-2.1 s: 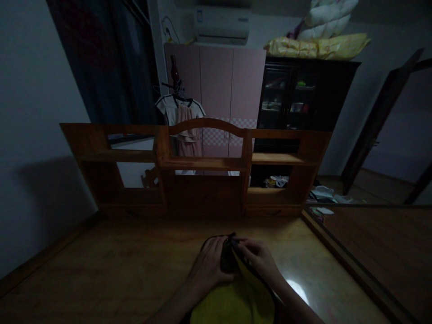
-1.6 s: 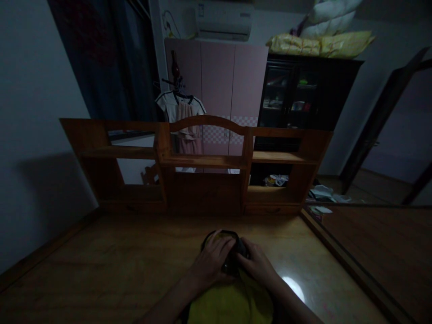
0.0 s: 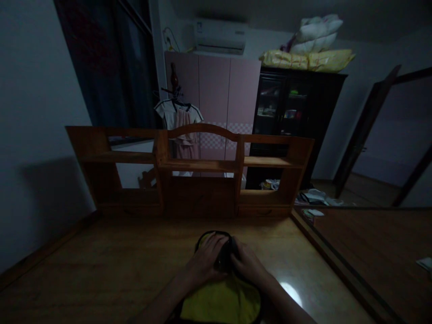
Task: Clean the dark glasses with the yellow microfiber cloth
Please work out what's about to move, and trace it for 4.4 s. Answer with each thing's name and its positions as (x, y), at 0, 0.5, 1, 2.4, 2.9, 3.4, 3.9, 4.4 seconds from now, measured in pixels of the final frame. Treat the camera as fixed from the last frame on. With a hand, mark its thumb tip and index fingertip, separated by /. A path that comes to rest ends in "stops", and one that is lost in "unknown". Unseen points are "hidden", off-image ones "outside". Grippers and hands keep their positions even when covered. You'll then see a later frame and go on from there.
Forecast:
right hand: (233, 255)/(227, 243) (233, 250)/(231, 248) (234, 253)/(230, 248) (234, 244)/(230, 238) (232, 251)/(228, 243) (234, 256)/(228, 243) (235, 255)/(227, 238) (234, 257)/(226, 233)

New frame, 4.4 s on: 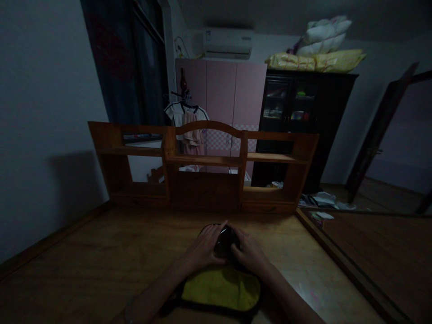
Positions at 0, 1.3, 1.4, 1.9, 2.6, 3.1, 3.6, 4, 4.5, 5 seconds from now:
right hand: (235, 246)/(228, 223) (236, 245)/(229, 228) (236, 245)/(229, 227) (236, 246)/(231, 230) (234, 236)/(227, 233) (234, 237)/(228, 233) (235, 249)/(228, 231) (235, 250)/(227, 228) (236, 246)/(228, 231) (230, 244)/(225, 229)

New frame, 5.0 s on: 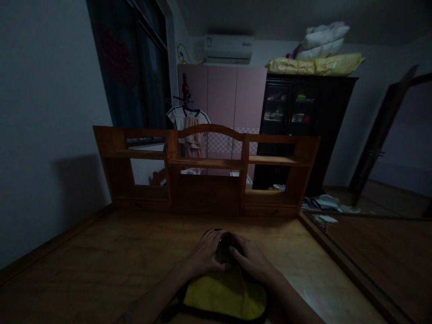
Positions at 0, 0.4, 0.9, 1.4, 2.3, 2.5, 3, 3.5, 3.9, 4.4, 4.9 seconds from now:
right hand: (233, 248)/(227, 233) (233, 240)/(227, 234) (232, 244)/(229, 231) (235, 238)/(228, 233) (234, 239)/(229, 237) (234, 239)/(229, 238) (237, 250)/(231, 235) (237, 245)/(234, 246) (236, 250)/(230, 236) (236, 244)/(230, 237) (237, 245)/(237, 243)

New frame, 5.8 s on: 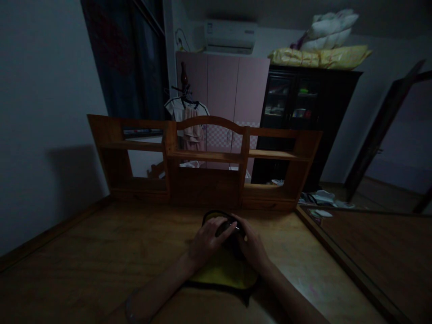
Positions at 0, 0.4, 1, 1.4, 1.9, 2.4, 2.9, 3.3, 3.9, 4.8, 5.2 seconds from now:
dark glasses: (229, 232) (229, 232) (230, 236) (230, 239) (229, 241) (228, 242) (227, 243) (227, 244) (228, 245) (227, 245) (228, 250)
yellow microfiber cloth: (223, 266) (225, 266) (227, 268) (228, 271) (228, 271) (228, 272) (228, 273) (228, 273) (229, 275) (229, 275) (228, 286)
left hand: (220, 233)/(235, 226) (223, 234)/(228, 218) (232, 249)/(230, 219) (232, 251)/(233, 221) (230, 255)/(235, 227) (229, 254)/(234, 228) (229, 256)/(236, 229) (225, 262)/(236, 228) (225, 260)/(239, 228) (227, 259)/(234, 224) (238, 272)/(232, 238)
right hand: (239, 233)/(233, 216) (240, 235)/(233, 216) (240, 235)/(230, 221) (239, 235)/(231, 223) (237, 236)/(230, 228) (236, 238)/(229, 223) (235, 236)/(228, 223) (234, 240)/(227, 227) (236, 238)/(228, 226) (235, 234)/(228, 224) (234, 241)/(227, 239)

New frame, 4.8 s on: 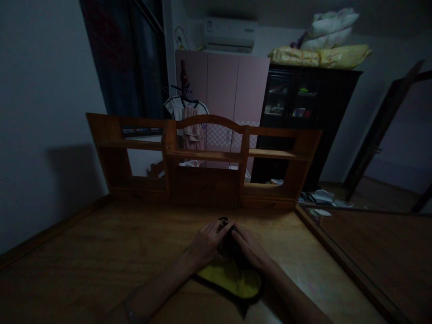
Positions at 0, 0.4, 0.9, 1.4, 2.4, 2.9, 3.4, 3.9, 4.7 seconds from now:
dark glasses: (227, 244) (227, 248) (230, 249) (227, 241) (223, 240) (216, 231) (213, 230) (215, 230) (210, 226)
yellow microfiber cloth: (228, 274) (227, 284) (239, 288) (230, 285) (223, 284) (221, 282) (221, 281) (221, 281) (216, 275)
left hand: (227, 257)/(233, 223) (237, 271)/(232, 237) (239, 269)/(232, 236) (226, 260)/(231, 227) (224, 257)/(229, 228) (216, 247)/(219, 222) (217, 243)/(216, 223) (215, 244)/(218, 219) (211, 238)/(212, 216)
right hand: (234, 233)/(228, 223) (233, 240)/(227, 237) (236, 239)/(231, 240) (232, 233)/(229, 230) (232, 230)/(228, 227) (232, 229)/(228, 230) (232, 230)/(229, 232) (231, 229)/(230, 230) (224, 252)/(225, 223)

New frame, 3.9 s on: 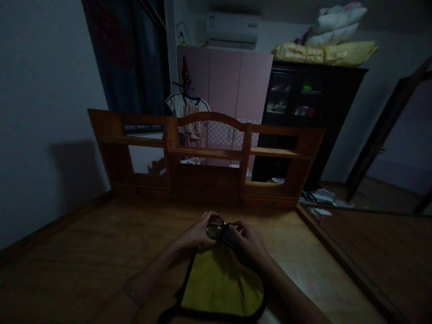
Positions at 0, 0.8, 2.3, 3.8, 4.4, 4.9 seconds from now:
dark glasses: (216, 228) (211, 223) (219, 229) (224, 237) stops
left hand: (216, 241)/(219, 217) (211, 235)/(213, 213) (223, 243)/(221, 219) (225, 255)/(229, 224) (225, 257)/(232, 225) (226, 260)/(230, 225)
right hand: (232, 227)/(231, 228) (224, 249)/(226, 220) (238, 226)/(238, 227) (229, 233)/(226, 222) (231, 234)/(226, 225) (231, 234)/(225, 225)

